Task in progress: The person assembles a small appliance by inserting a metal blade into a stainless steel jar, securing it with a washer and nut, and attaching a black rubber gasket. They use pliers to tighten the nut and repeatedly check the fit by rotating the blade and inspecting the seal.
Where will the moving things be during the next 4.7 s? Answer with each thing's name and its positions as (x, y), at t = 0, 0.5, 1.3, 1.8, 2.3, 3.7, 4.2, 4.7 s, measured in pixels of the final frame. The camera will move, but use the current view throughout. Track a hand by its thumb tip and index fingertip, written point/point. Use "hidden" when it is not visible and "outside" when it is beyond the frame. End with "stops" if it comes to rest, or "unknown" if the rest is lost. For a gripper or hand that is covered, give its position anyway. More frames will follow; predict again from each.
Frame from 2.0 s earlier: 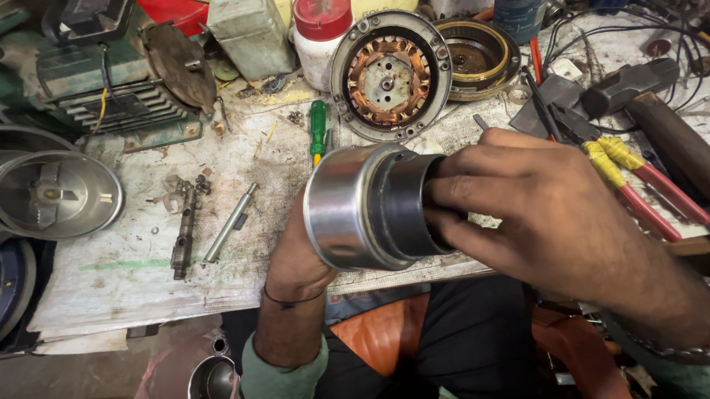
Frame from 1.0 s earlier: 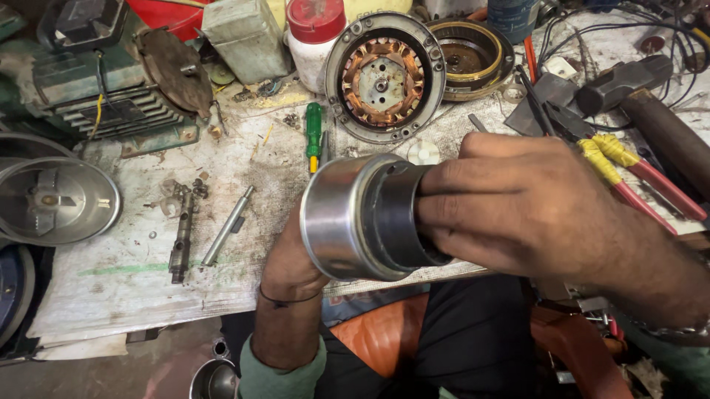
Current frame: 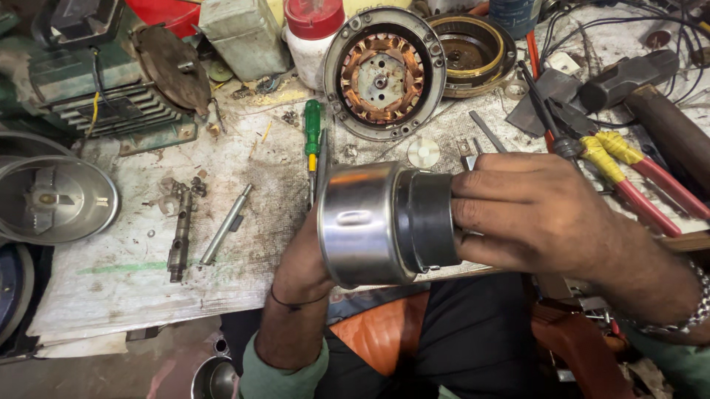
stainless steel jar with black base: (385, 223) (373, 203) (387, 205) (390, 201) (394, 232) (409, 237) (392, 214) (371, 219)
left hand: (376, 223)/(396, 178) (376, 222)/(375, 177) (372, 220)/(373, 196) (363, 218)/(371, 190) (393, 260)/(402, 188) (403, 273)/(418, 193) (371, 225)/(386, 168) (326, 215)/(339, 185)
right hand: (460, 240)/(456, 212) (479, 198)/(480, 173) (446, 193)/(446, 184) (449, 196)/(449, 186) (474, 250)/(484, 226) (468, 268)/(477, 239) (503, 198)/(507, 177) (464, 224)/(449, 201)

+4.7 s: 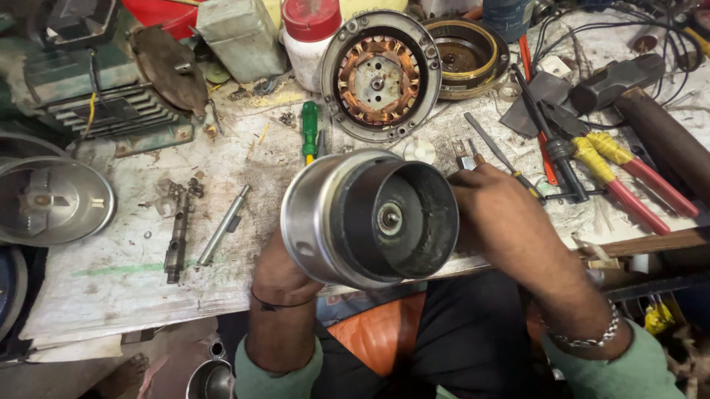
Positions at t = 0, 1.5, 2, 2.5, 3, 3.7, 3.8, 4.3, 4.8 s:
stainless steel jar with black base: (368, 219) (428, 191) (423, 188) (412, 185) (416, 185) (409, 191) (412, 193) (416, 207) (401, 218)
left hand: (323, 216)/(336, 186) (400, 218)/(409, 183) (408, 211)/(404, 169) (410, 211)/(398, 176) (414, 214)/(403, 180) (406, 216)/(385, 181) (408, 218)/(391, 181) (400, 226)/(396, 195) (393, 235)/(388, 205)
right hand: (460, 225)/(445, 202) (476, 198)/(474, 184) (471, 193)/(478, 152) (476, 186)/(467, 154) (485, 184)/(469, 157) (476, 191)/(471, 162) (480, 194)/(468, 168) (470, 205)/(461, 185) (458, 225)/(468, 184)

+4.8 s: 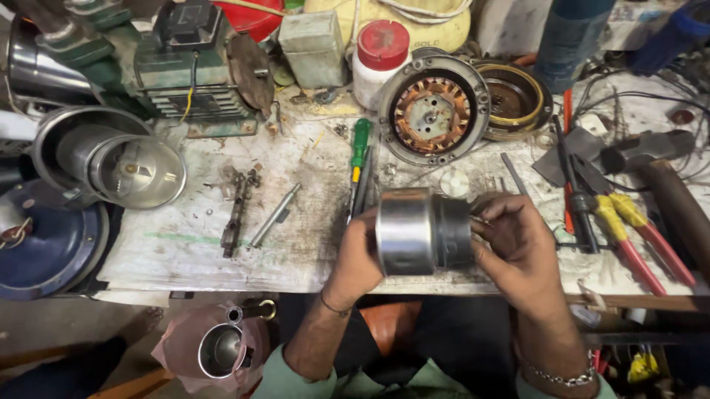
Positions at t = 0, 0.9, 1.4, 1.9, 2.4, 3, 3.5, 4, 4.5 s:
stainless steel jar with black base: (423, 231) (417, 230) (477, 214) (484, 232) (476, 226) (447, 220) (412, 229) (394, 226) (398, 229)
left hand: (413, 244)/(413, 217) (408, 241)/(409, 215) (435, 272)/(415, 187) (458, 297)/(424, 179) (450, 290)/(412, 174) (431, 242)/(434, 199) (414, 247)/(414, 214) (393, 239)/(387, 208) (385, 218)/(392, 195)
right hand: (473, 247)/(490, 213) (515, 239)/(518, 218) (533, 216)/(499, 200) (530, 225)/(503, 210) (522, 220)/(496, 206) (504, 216)/(482, 191) (453, 257)/(474, 196) (443, 253)/(445, 218) (452, 241)/(451, 224)

